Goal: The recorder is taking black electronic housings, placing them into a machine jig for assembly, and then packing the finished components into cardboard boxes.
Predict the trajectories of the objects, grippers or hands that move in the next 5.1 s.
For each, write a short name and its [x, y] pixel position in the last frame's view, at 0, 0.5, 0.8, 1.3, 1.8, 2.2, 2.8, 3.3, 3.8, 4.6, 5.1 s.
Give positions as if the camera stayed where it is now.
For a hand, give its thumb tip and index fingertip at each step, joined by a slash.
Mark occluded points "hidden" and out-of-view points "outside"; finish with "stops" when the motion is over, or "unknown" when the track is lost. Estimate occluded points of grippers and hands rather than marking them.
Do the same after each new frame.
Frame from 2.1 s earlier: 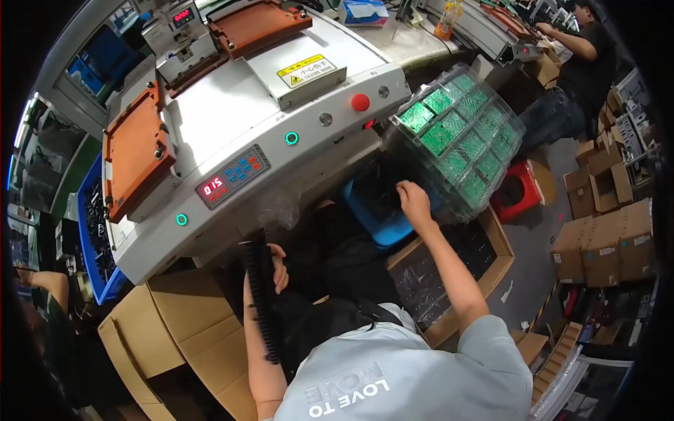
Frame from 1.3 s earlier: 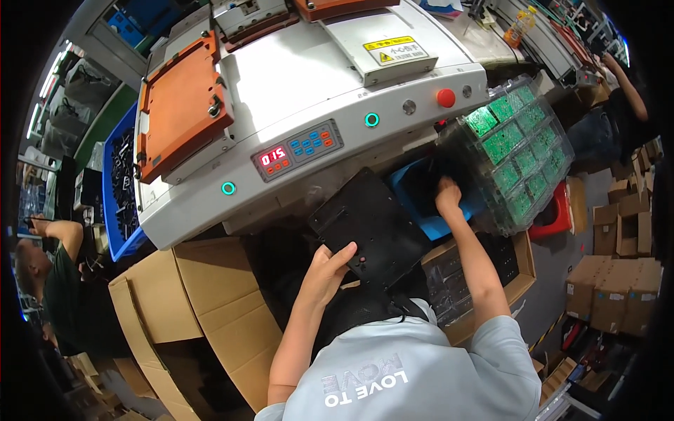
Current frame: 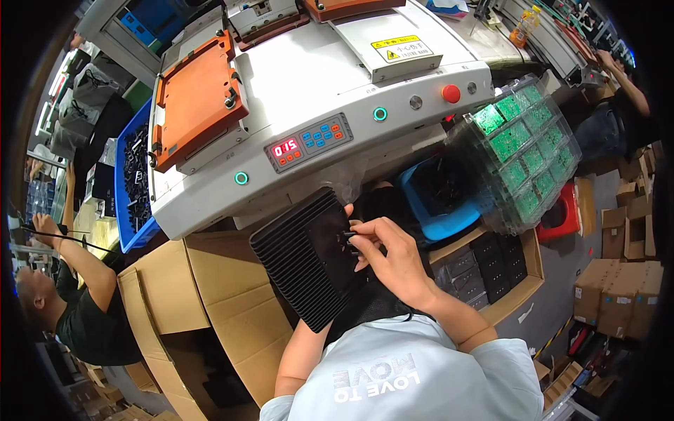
black ribbed housing: [309, 258] [312, 239] [357, 227] [328, 244] [359, 260] [366, 249] [329, 233] [332, 241] [340, 246] [345, 235] [350, 244]
small black plastic insert: [349, 235] [369, 241] [400, 235] [362, 242] [392, 248] [398, 246] [362, 240] hidden hidden hidden hidden
black cover panel with icons: hidden hidden hidden hidden hidden hidden [496, 268] [349, 269] [356, 279] [359, 231] [368, 248]
left hand: [349, 234]/[345, 205] [244, 248]/[251, 230] [359, 242]/[356, 227] [342, 248]/[335, 236] [361, 252]/[353, 250] [364, 251]/[359, 247] [312, 237]/[321, 230] [318, 257]/[332, 241] [331, 271]/[336, 248] [333, 274]/[338, 243] [331, 268]/[335, 247]
right hand: [358, 243]/[358, 233] [364, 237]/[366, 229] [410, 231]/[406, 228] [471, 242]/[477, 242] [470, 225]/[471, 220] [480, 247]/[479, 243] [504, 254]/[501, 241] [348, 242]/[347, 236] [350, 249]/[348, 241] [347, 263]/[359, 217] [420, 145]/[435, 110]

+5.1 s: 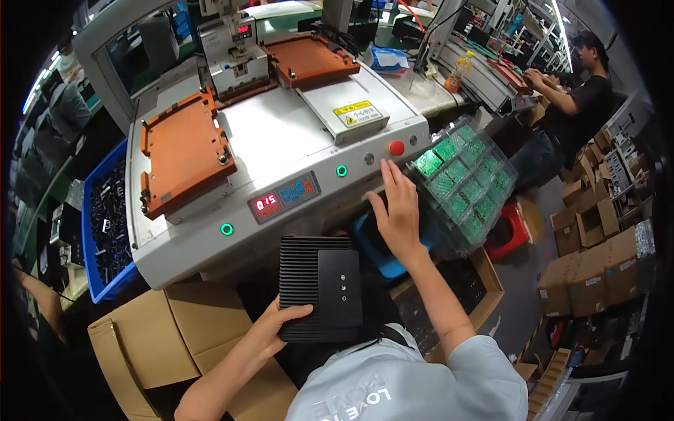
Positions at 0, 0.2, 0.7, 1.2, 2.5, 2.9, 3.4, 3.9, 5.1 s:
black ribbed housing: [319, 288] [316, 288] [315, 286] hidden [321, 258] [381, 53] [337, 83] [324, 77] [324, 77]
right hand: [372, 195]/[384, 165] [366, 190]/[375, 163] [377, 224]/[382, 209] [343, 289]/[347, 268] [369, 255]/[378, 257] [408, 38]/[402, 43] [352, 73]/[372, 79] [345, 49]/[342, 53] [394, 99]/[392, 95]

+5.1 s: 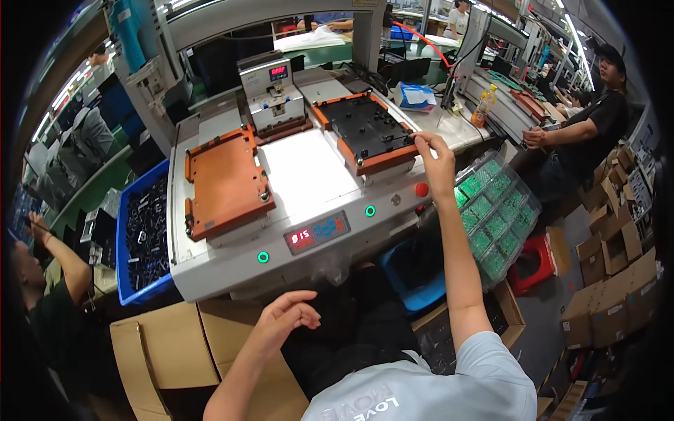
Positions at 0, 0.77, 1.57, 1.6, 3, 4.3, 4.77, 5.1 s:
black ribbed housing: hidden hidden hidden hidden hidden hidden outside [331, 329]
left hand: [298, 308]/[311, 295] [303, 314]/[317, 301] [280, 324]/[285, 315] [264, 333]/[271, 328] [245, 406]/[244, 409] [222, 407]/[216, 406] outside [282, 308]/[286, 310]
right hand: [418, 140]/[416, 136] [369, 230]/[375, 212] [343, 312]/[336, 309] [345, 308]/[338, 306] [336, 321]/[332, 317] [329, 316]/[320, 313] [301, 367]/[272, 335] [368, 302]/[350, 278]

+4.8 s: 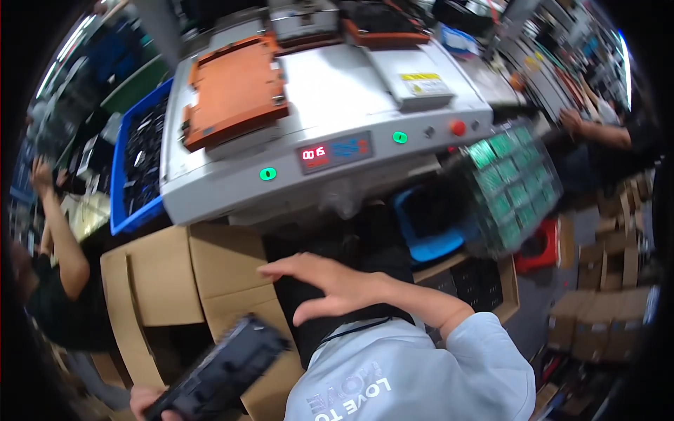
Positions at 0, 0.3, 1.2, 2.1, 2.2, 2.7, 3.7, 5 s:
black ribbed housing: [219, 374] [338, 268] [337, 235] [354, 258] [352, 258] [350, 257] [346, 262] [333, 263]
small black plastic insert: hidden hidden hidden [395, 218] [376, 230] [374, 232] [359, 258] [345, 265]
left hand: [159, 395]/[151, 384] [287, 235]/[290, 239] [307, 239]/[302, 224] [325, 244]/[322, 236] [326, 248]/[323, 238] [327, 252]/[323, 236] [332, 262]/[329, 243] [324, 256]/[315, 240]
right hand: [298, 308]/[270, 267] [385, 242]/[368, 211] [410, 238]/[406, 232] [401, 225]/[404, 217] [379, 238]/[385, 230] [375, 239]/[382, 231] [391, 257]/[388, 250] [448, 292]/[458, 293]

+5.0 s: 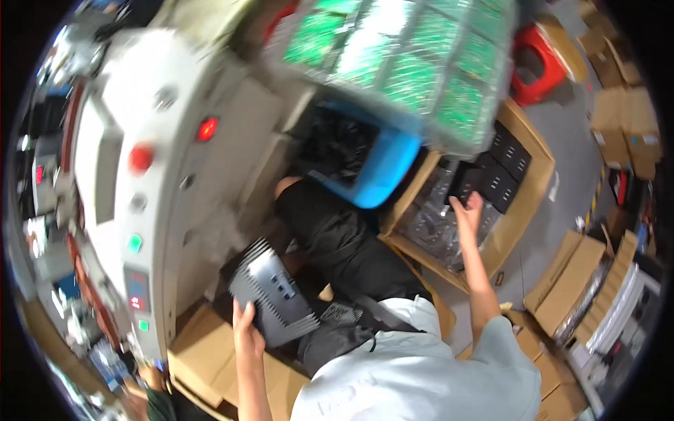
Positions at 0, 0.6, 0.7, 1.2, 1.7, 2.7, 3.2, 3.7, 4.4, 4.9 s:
black ribbed housing: [271, 295] [255, 319] [254, 319] [257, 322] [260, 341] [75, 299] [88, 297] [92, 277] [82, 282] [82, 282]
small black plastic insert: [285, 285] [281, 315] [281, 314] hidden hidden hidden hidden hidden hidden hidden
black cover panel with icons: [464, 184] [422, 196] [374, 211] [276, 335] [288, 344] hidden hidden hidden hidden hidden
left hand: [250, 304]/[244, 285] [234, 324]/[233, 299] [233, 322]/[232, 297] [245, 322]/[246, 293] [247, 325]/[257, 301] [192, 381]/[179, 351] [114, 314]/[88, 307] [135, 293]/[96, 288] [133, 291]/[94, 288] [153, 313]/[130, 312]
right hand: [452, 199]/[467, 190] [413, 223]/[430, 186] [379, 251]/[377, 201] [293, 312]/[255, 325] [308, 326]/[265, 334] [53, 273]/[63, 262] [86, 251]/[93, 226] [70, 203]/[70, 216] [76, 252]/[76, 234] [101, 291]/[93, 286]

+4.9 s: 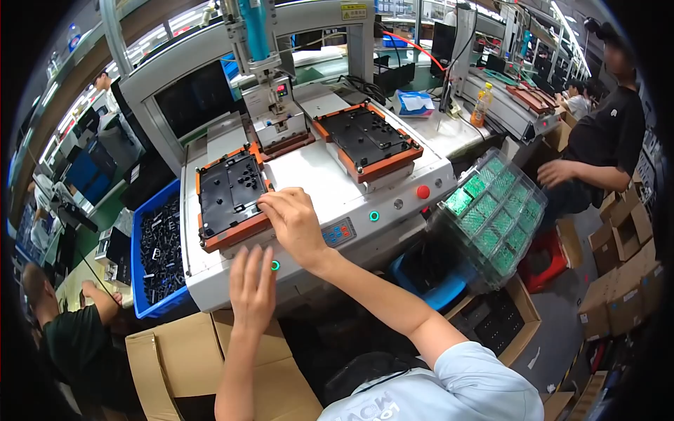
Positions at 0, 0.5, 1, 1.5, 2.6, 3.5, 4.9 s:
left hand: [270, 270]/[267, 248] [269, 293]/[271, 270] [268, 291]/[265, 273] [264, 289]/[265, 273] [225, 323]/[226, 311] [274, 402]/[256, 398] outside
right hand: [266, 208]/[265, 197] [424, 141]/[426, 132] [411, 138]/[410, 133] [369, 104]/[374, 105] [451, 144]/[450, 144] [460, 169]/[455, 156] [387, 243]/[378, 238]

